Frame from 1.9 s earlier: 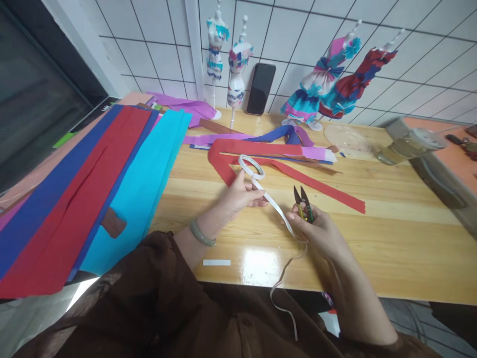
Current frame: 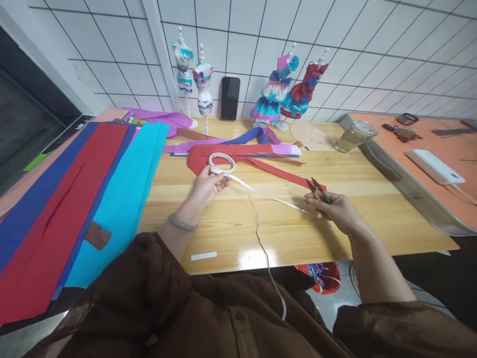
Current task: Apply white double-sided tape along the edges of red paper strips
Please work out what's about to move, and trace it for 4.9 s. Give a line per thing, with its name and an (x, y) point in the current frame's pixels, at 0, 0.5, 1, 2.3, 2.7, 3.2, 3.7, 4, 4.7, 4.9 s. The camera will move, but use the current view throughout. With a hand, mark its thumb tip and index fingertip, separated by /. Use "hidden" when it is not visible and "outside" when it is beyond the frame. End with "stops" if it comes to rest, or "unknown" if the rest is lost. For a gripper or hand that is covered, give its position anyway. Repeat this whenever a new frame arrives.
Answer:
green and yellow thread snips: (319, 192) (268, 210) (268, 224) hidden (256, 201) (257, 203) (257, 203) (256, 200) (258, 201) (260, 202)
left hand: (226, 174)/(221, 168) (227, 174)/(221, 168) (229, 176)/(221, 168) (239, 182)/(236, 174) (242, 181)/(236, 173) (245, 183)/(236, 172) (245, 183)/(237, 173) (246, 184)/(238, 174) (242, 181)/(237, 173) (239, 180)/(235, 172)
right hand: (308, 199)/(307, 199) (258, 218)/(262, 220) (263, 228)/(262, 232) unknown

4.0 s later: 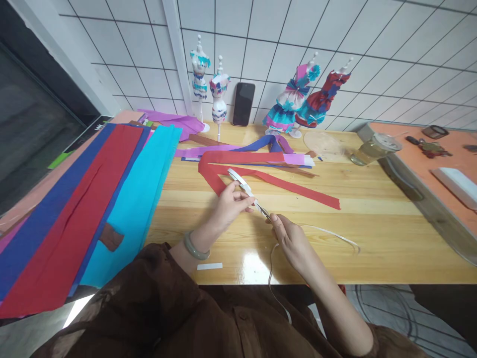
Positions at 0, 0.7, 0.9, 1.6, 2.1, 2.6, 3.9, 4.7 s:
white double-sided tape roll: (239, 181) (235, 184) (233, 182) (233, 183) (232, 179) (229, 176) (225, 179) (223, 184)
green and yellow thread snips: (266, 215) (268, 216) (270, 217) (304, 214) (308, 219) (306, 193) (302, 216) (298, 235)
left hand: (257, 198)/(248, 186) (253, 195)/(248, 185) (249, 193)/(246, 184) (247, 191)/(246, 183) (242, 189)/(242, 182) (237, 185)/(237, 182) (227, 187)/(239, 187) (282, 253)/(283, 249)
right hand: (274, 216)/(266, 227) (273, 219)/(267, 222) (277, 222)/(269, 219) (293, 221)/(293, 217) (297, 225)/(295, 225) (295, 200)/(297, 202) (296, 226)/(294, 233) (293, 250)/(299, 259)

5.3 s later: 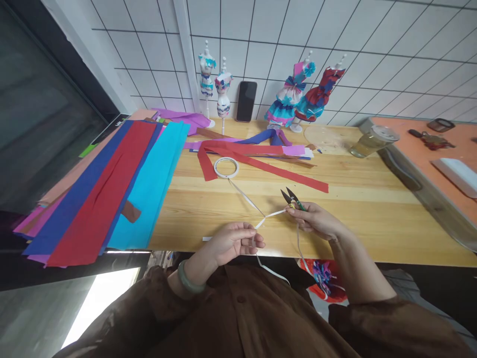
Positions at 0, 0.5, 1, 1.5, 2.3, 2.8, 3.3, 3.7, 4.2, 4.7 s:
green and yellow thread snips: (294, 200) (291, 196) (293, 190) (292, 190) (298, 187) (304, 189) (302, 192) (305, 191) (338, 196) (366, 200)
left hand: (255, 231)/(255, 233) (247, 231)/(245, 233) (242, 231)/(240, 233) (248, 231)/(246, 231) (224, 228)/(222, 226) (209, 225)/(209, 222) (202, 220)/(209, 217) (197, 219)/(195, 206) (182, 203)/(179, 199) (185, 193)/(181, 195)
right hand: (289, 211)/(287, 213) (289, 207)/(293, 212) (291, 203)/(289, 203) (289, 202)/(286, 203) (293, 196)/(291, 198) (299, 197)/(297, 200) (297, 200)/(298, 205) (299, 197)/(303, 207) unknown

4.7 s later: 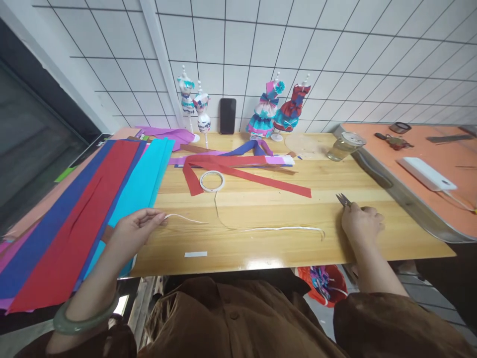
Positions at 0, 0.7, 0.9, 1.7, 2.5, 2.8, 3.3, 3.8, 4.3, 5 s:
white double-sided tape roll: (212, 181) (211, 182) (213, 187) (334, 189) (331, 192) stops
green and yellow thread snips: (345, 203) (352, 212) stops
left hand: (167, 214)/(164, 215) (152, 208)/(159, 214) (156, 212)/(160, 218) (273, 219)/(271, 214) (244, 188)/(245, 198) (248, 217)/(245, 204) (229, 210)/(232, 208) (220, 207)/(223, 208) (218, 207)/(221, 209) (201, 193)/(199, 187)
right hand: (347, 206)/(344, 203) (218, 191)/(213, 189) (220, 196)/(214, 197) (335, 202)/(330, 197) (265, 212)/(262, 211) (270, 205)/(267, 206) (275, 202)/(273, 204) (273, 208)/(269, 196) (262, 207)/(257, 195) (236, 213)/(232, 219)

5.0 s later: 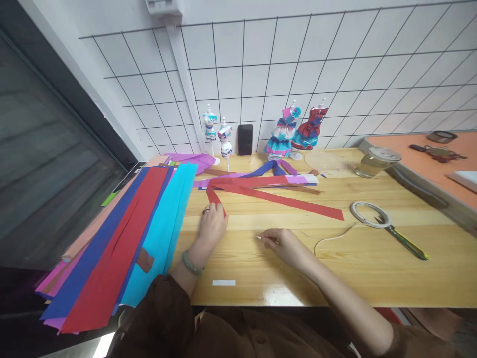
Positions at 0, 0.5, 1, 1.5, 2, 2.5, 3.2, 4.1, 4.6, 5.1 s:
red paper strip: (279, 199) (279, 199) (279, 199) (279, 199) (279, 199) (279, 199) (270, 211) (257, 217) (264, 218) (272, 218)
red paper strip: (236, 182) (233, 183) (234, 183) (229, 183) stops
left hand: (226, 216)/(223, 209) (189, 201)/(186, 198) (194, 192)/(195, 185) (209, 186)/(210, 184) (212, 189)/(207, 182) (214, 187)/(209, 182) (209, 204)/(197, 186) (252, 242)/(247, 219) (264, 244)/(257, 222) (228, 238)/(230, 224)
right hand: (265, 238)/(260, 244) (271, 253)/(271, 263) (273, 256)/(276, 267) (276, 261)/(280, 273) (272, 259)/(273, 271) (281, 266)/(283, 278) (273, 261)/(280, 277) (264, 250)/(271, 261) (265, 216)/(267, 226) (268, 223)/(271, 235)

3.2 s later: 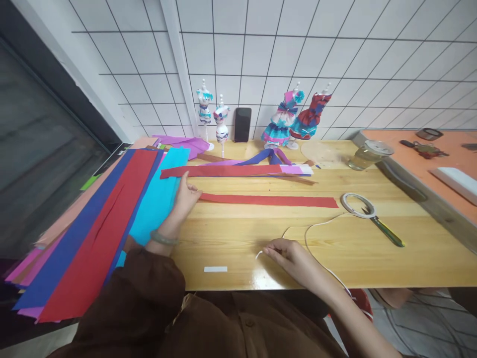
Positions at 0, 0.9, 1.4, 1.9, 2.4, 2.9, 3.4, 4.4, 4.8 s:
red paper strip: (265, 200) (249, 206) (256, 207) (266, 207) (263, 210) (262, 209) (275, 207) stops
left hand: (202, 191)/(189, 172) (245, 230)/(240, 207) (257, 232)/(251, 210) (221, 226)/(223, 212) (205, 238)/(205, 224) (209, 236)/(211, 221) (235, 240)/(234, 220) (206, 224)/(208, 227) (206, 223)/(208, 226)
right hand: (266, 249)/(272, 264) (257, 239)/(264, 249) (260, 205)/(262, 215) (263, 212)/(265, 224) (220, 221)/(228, 229) (220, 224)/(228, 230) (224, 220)/(229, 226) (219, 221)/(224, 226) (219, 221)/(224, 225)

